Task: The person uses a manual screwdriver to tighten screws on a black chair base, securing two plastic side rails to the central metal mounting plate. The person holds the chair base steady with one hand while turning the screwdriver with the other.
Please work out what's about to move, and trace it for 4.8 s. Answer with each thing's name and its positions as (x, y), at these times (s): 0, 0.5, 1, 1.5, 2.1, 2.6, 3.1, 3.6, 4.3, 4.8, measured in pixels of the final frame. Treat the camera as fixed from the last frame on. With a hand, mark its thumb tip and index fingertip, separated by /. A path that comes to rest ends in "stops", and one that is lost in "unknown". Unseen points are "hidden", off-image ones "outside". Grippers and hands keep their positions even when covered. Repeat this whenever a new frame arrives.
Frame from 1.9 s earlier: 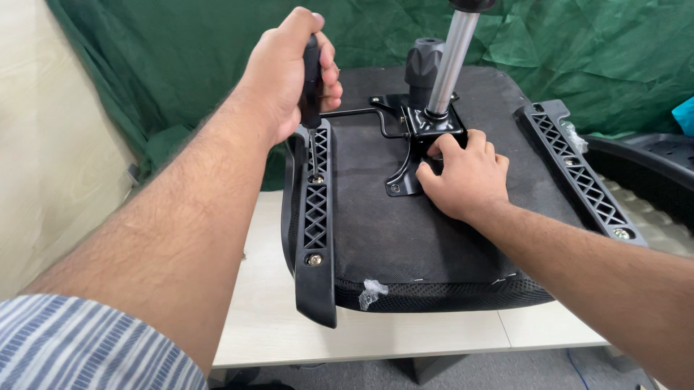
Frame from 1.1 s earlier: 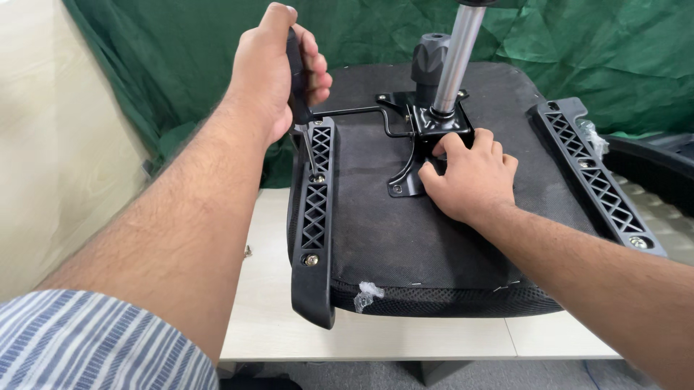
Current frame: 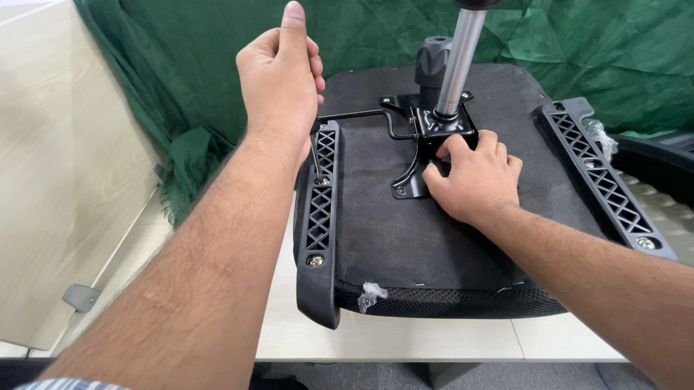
black-handled screwdriver: (308, 121) (304, 111) (310, 120) (300, 111) (316, 115) (311, 118) (315, 115) (311, 115) (308, 112) (285, 49)
left hand: (294, 10)/(309, 62) (313, 15)/(313, 62) (322, 35)/(319, 65) (306, 14)/(302, 64) (332, 38)/(322, 70) (317, 44)/(310, 73) (334, 41)/(324, 78) (323, 36)/(315, 74) (312, 39)/(308, 70) (304, 12)/(303, 76)

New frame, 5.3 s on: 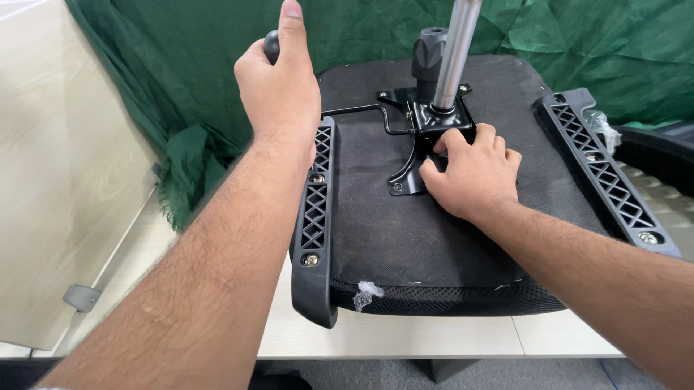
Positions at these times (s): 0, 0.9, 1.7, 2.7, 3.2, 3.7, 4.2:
black-handled screwdriver: (272, 46) (287, 120) (277, 52) (299, 108) (300, 111) (298, 102) (307, 159)
left hand: (290, 6)/(293, 74) (257, 37)/(269, 82) (295, 17)/(310, 59) (296, 13)/(311, 55) (276, 16)/(294, 69) (289, 15)/(306, 56) (257, 1)/(266, 70)

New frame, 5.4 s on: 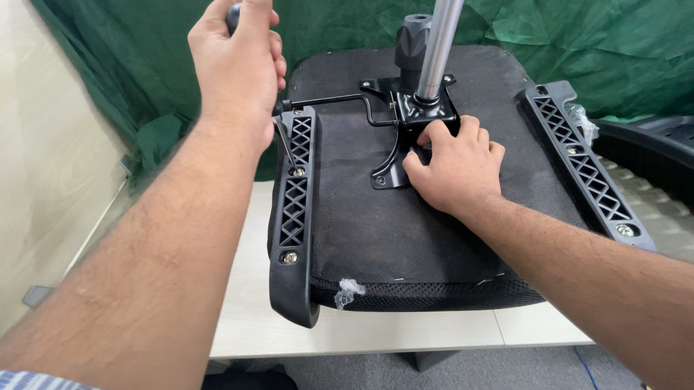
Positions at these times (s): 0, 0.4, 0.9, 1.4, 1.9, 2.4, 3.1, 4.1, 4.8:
black-handled screwdriver: (272, 106) (271, 98) (272, 98) (273, 98) (279, 99) (241, 23) (286, 144) (281, 106) (298, 96)
left hand: outside/(262, 33) (253, 2)/(265, 47) (260, 4)/(266, 46) (262, 9)/(265, 48) (271, 3)/(274, 46) outside/(260, 50) outside/(261, 58) (261, 7)/(270, 49) outside/(307, 45)

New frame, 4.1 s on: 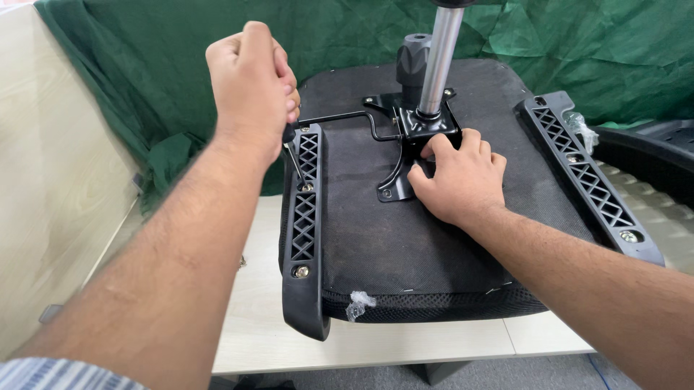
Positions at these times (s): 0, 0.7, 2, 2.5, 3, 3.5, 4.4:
black-handled screwdriver: (286, 128) (302, 117) (233, 53) (276, 115) (292, 115) (279, 112) (272, 111)
left hand: (266, 39)/(275, 76) (303, 28)/(310, 70) (251, 8)/(260, 72) (277, 31)/(278, 57) (295, 22)/(303, 75) (256, 5)/(276, 59) (263, 26)/(266, 64)

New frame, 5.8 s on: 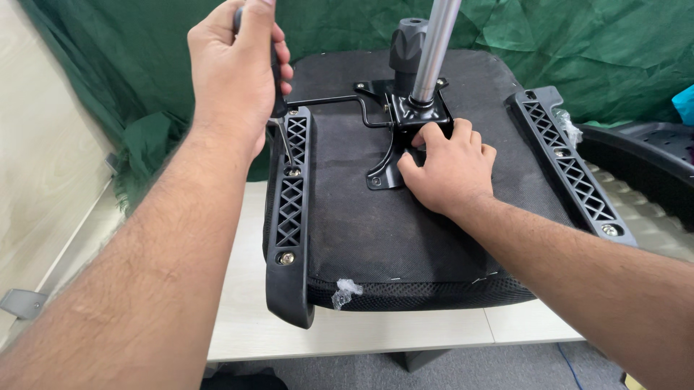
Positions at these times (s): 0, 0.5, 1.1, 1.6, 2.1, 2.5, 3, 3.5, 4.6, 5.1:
black-handled screwdriver: (276, 95) (276, 93) (268, 94) (277, 108) (282, 102) (282, 96) (282, 98) (298, 40) (285, 97) (275, 97)
left hand: outside/(276, 40) outside/(286, 36) (256, 2)/(260, 37) (277, 9)/(266, 47) (302, 8)/(273, 41) (270, 2)/(285, 35) (301, 9)/(292, 40) (326, 29)/(307, 39) outside/(290, 40) outside/(265, 24)

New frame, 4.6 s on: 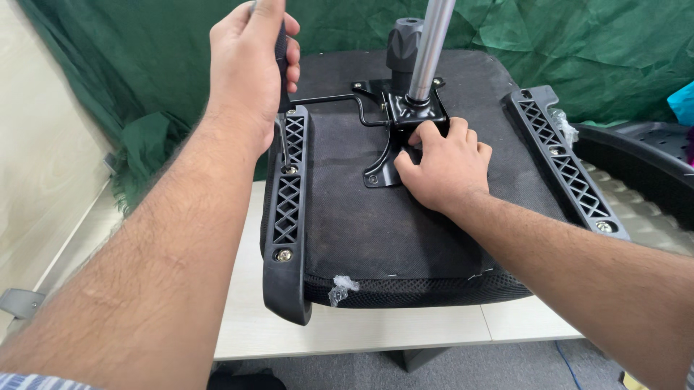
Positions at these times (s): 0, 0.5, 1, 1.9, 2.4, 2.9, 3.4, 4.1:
black-handled screwdriver: (282, 92) (272, 92) (269, 87) (270, 96) (273, 96) (270, 82) (276, 92) (269, 96)
left hand: outside/(288, 34) outside/(263, 18) (249, 2)/(264, 21) outside/(273, 26) outside/(280, 28) (248, 6)/(276, 12) (288, 9)/(268, 15) (276, 12)/(257, 22)

